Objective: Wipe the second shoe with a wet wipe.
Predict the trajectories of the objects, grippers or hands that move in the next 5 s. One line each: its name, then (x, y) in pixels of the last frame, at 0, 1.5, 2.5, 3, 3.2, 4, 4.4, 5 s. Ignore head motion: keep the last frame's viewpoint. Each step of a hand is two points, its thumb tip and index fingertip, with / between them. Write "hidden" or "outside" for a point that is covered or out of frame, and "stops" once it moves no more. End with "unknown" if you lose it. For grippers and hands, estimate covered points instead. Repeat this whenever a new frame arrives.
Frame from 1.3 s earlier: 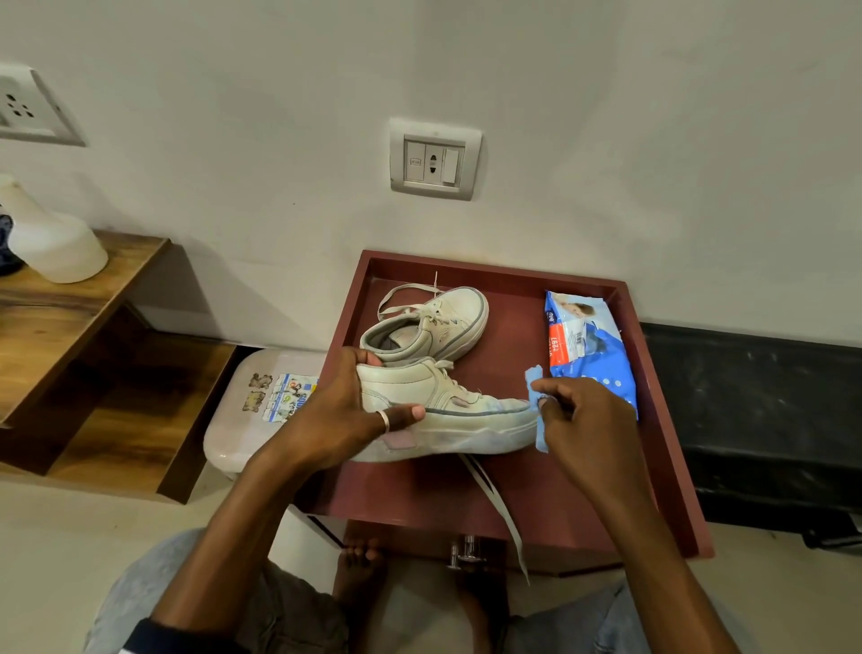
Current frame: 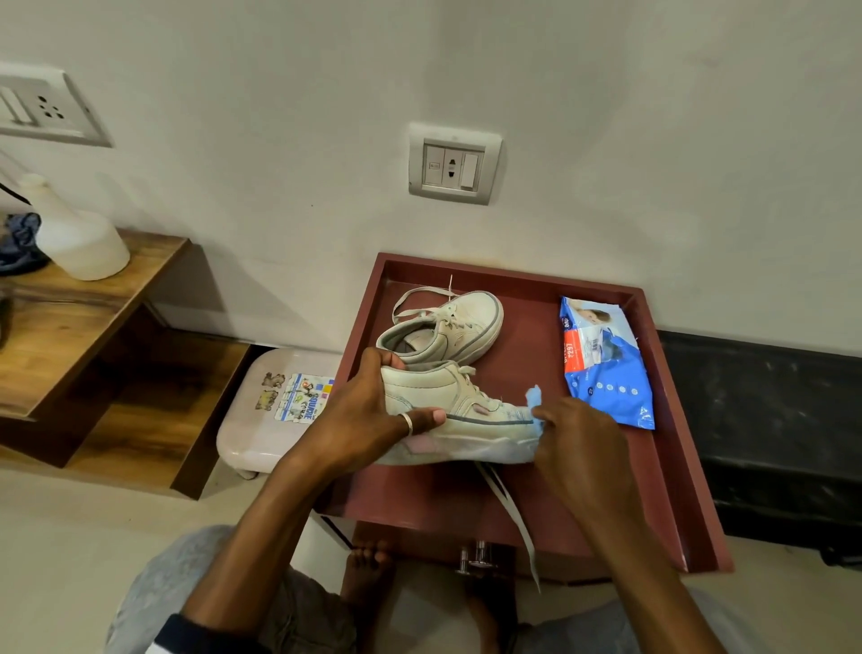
blue wet wipe: (535, 403) (498, 404) (570, 418) (546, 411) (485, 405) (514, 397) (492, 404) (524, 400)
left hand: (443, 412)/(404, 367) (441, 412)/(405, 369) (423, 419)/(396, 365) (433, 423)/(405, 370) (436, 418)/(403, 368) (419, 375)/(406, 375) (407, 357)/(396, 387) (409, 356)/(397, 383)
right hand: (543, 424)/(537, 416) (507, 431)/(497, 420) (581, 423)/(567, 404) (549, 408)/(543, 414) (502, 438)/(487, 416) (521, 415)/(513, 398) (503, 426)/(492, 409) (541, 424)/(528, 409)

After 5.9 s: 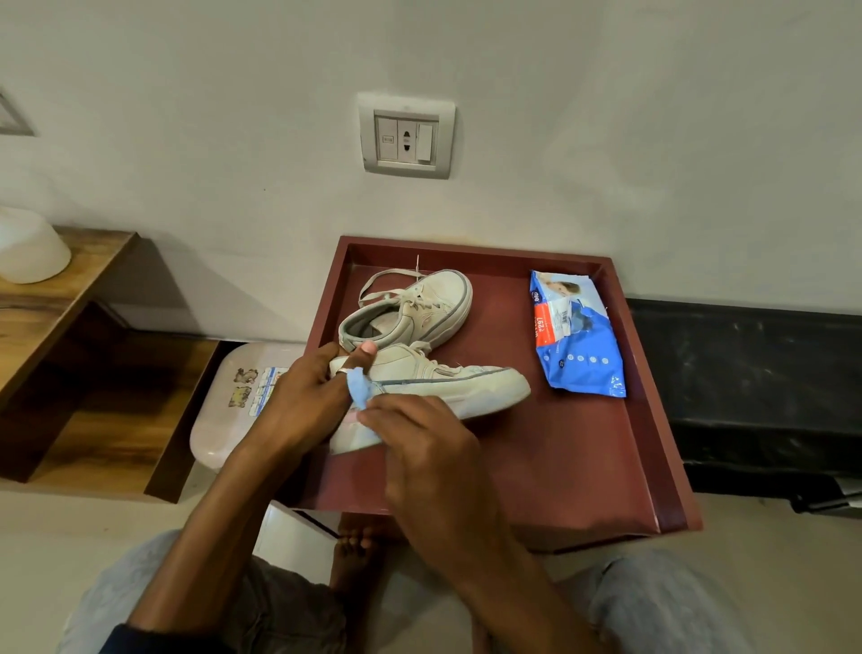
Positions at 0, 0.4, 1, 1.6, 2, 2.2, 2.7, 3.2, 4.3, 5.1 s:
blue wet wipe: (361, 388) (375, 394) (347, 418) (388, 404) (435, 379) (458, 393) (462, 375) (469, 387) (518, 377) (485, 385)
right hand: (378, 431)/(361, 405) (407, 430)/(384, 407) (368, 449)/(346, 435) (441, 430)/(412, 409) (442, 421)/(421, 399) (472, 409)/(457, 396) (458, 411)/(446, 399) (481, 393)/(474, 378) (531, 368)/(529, 374) (501, 383)/(500, 386)

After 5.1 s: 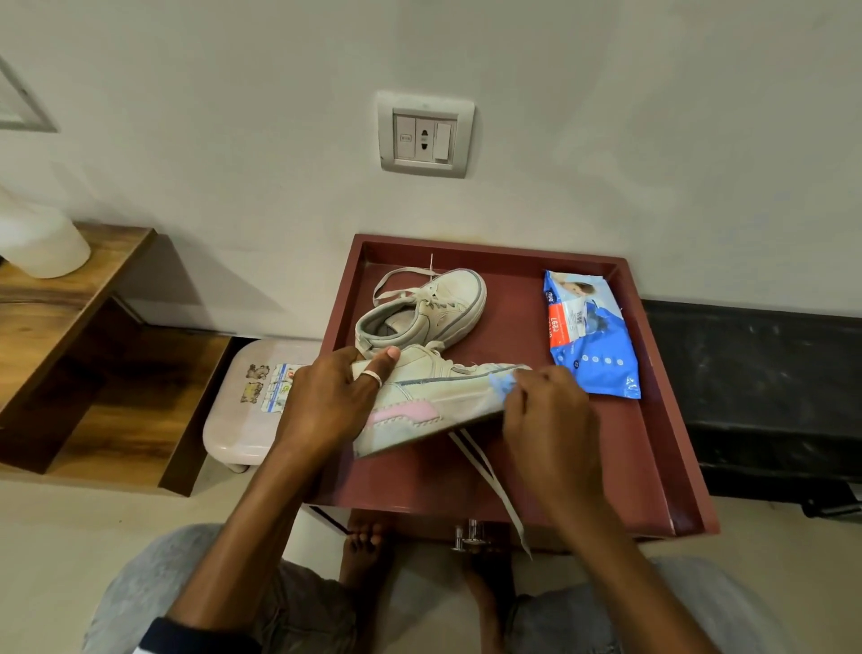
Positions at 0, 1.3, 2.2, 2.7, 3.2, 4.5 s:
white sneaker with pink heel patch: (436, 395) (435, 398) (435, 398) (436, 397) (434, 402) (444, 433)
blue wet wipe: (502, 386) (501, 391) (528, 390) (525, 389) (537, 384) (533, 417)
left hand: (394, 341)/(380, 379) (396, 344)/(374, 384) (398, 345)/(379, 381) (395, 344)/(379, 378) (408, 363)/(380, 379) (405, 450)/(398, 418)
right hand: (519, 384)/(517, 387) (517, 418)/(503, 388) (537, 390)/(529, 380) (532, 392)/(525, 385) (546, 389)/(535, 381) (538, 420)/(522, 426)

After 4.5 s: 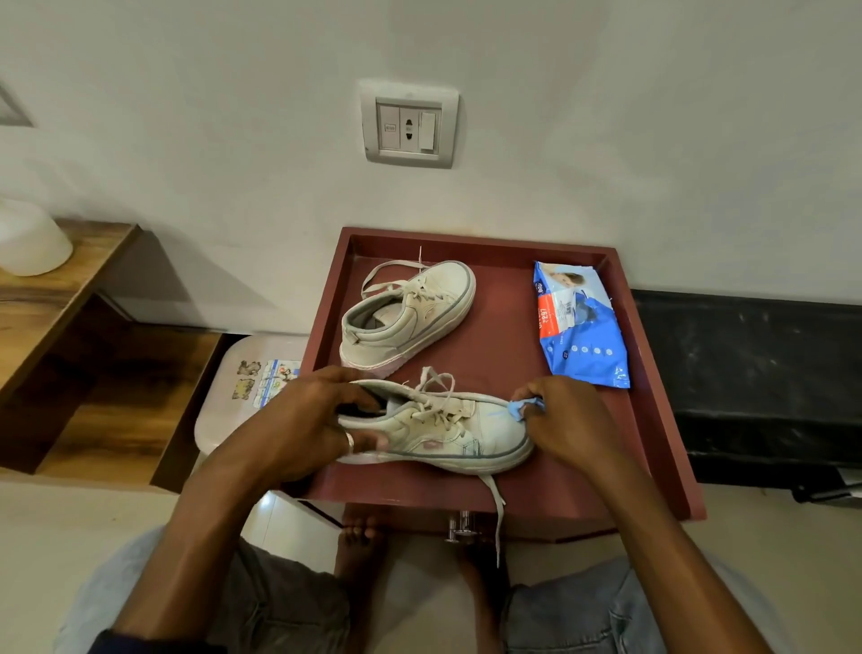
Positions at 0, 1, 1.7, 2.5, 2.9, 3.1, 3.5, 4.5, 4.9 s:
blue wet wipe: (521, 407) (520, 429) (496, 407) (518, 396) (516, 394) hidden hidden (504, 414) (509, 421)
left hand: (391, 442)/(385, 410) (408, 439)/(392, 399) (416, 438)/(387, 400) (420, 441)/(398, 382) (420, 444)/(398, 385) (418, 445)/(399, 386) (419, 442)/(395, 389) (416, 444)/(400, 387) (412, 441)/(403, 383)
right hand: (526, 410)/(510, 417) (528, 424)/(516, 423) (515, 412)/(493, 401) (533, 399)/(517, 391) (533, 395)/(517, 391) (498, 421)/(477, 420) (508, 422)/(485, 422) (519, 424)/(507, 428) (513, 417)/(508, 424)

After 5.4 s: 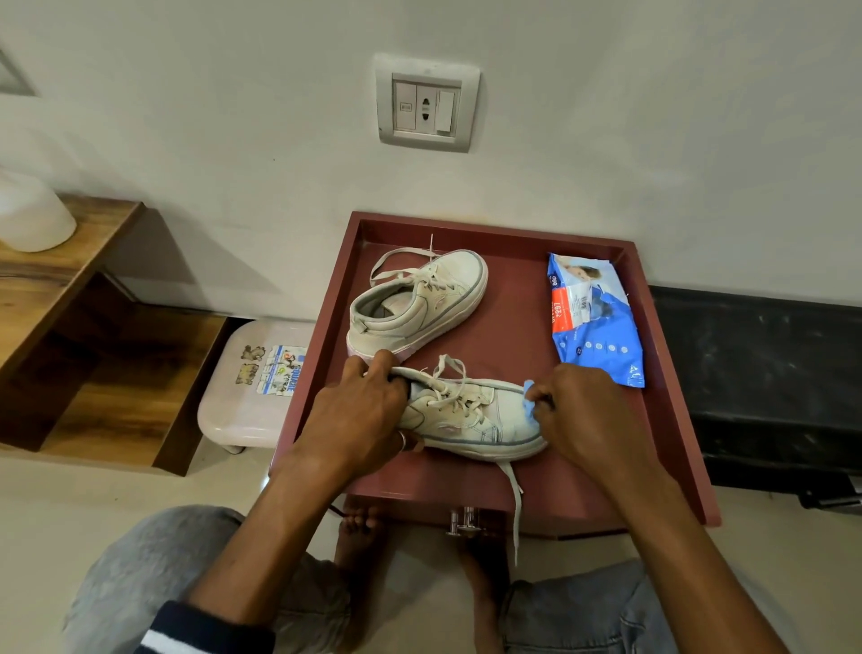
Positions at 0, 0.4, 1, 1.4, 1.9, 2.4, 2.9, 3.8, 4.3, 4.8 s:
white sneaker with pink heel patch: (450, 414) (450, 410) (447, 417) (452, 420) (452, 405) (440, 408) (444, 406) (445, 395) (437, 401) (450, 398)
blue wet wipe: (529, 398) (528, 395) (498, 419) (584, 388) (583, 385) (514, 386) (551, 378) (411, 393) (550, 359) (499, 379)
left hand: (420, 435)/(410, 377) (421, 430)/(409, 378) (421, 434)/(414, 378) (390, 456)/(395, 404) (418, 380)/(402, 407) (413, 370)/(377, 408) (414, 366)/(382, 406) (409, 357)/(377, 405) (420, 352)/(374, 395) (429, 326)/(429, 359)
right hand: (536, 398)/(534, 417) (539, 400)/(529, 409) (506, 418)/(500, 427) (582, 360)/(584, 371) (588, 362)/(581, 362) (519, 396)/(513, 384) (554, 362)/(548, 360) (422, 429)/(410, 403) (554, 357)/(557, 352) (511, 386)/(498, 356)

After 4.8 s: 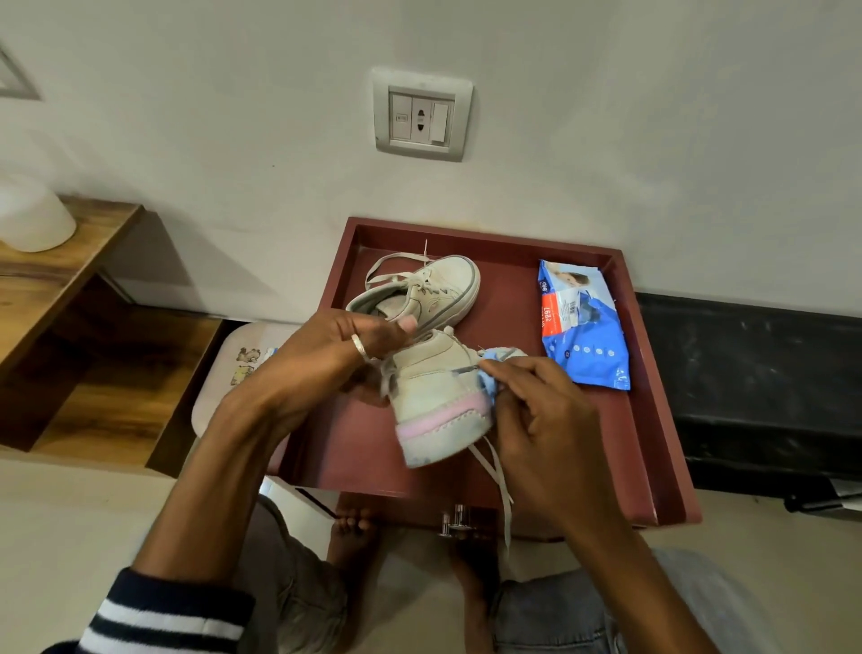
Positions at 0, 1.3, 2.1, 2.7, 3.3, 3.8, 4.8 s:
white sneaker with pink heel patch: (442, 394) (531, 352) (540, 347) (461, 361) (442, 369) stops
blue wet wipe: (489, 376) (607, 321) (639, 389) (596, 367) (422, 387) (451, 377) (461, 381)
left hand: (422, 324)/(422, 356) (485, 297)/(481, 280) (411, 303)/(420, 359) (387, 444)/(404, 354) (405, 428)/(403, 349) (413, 432)/(407, 361) (409, 433)/(405, 372)
right hand: (500, 384)/(488, 355) (555, 364)/(577, 317) (679, 316)/(628, 300) (641, 327)/(567, 338) (448, 402)/(429, 368) (493, 412)/(465, 359) (488, 392)/(465, 370)

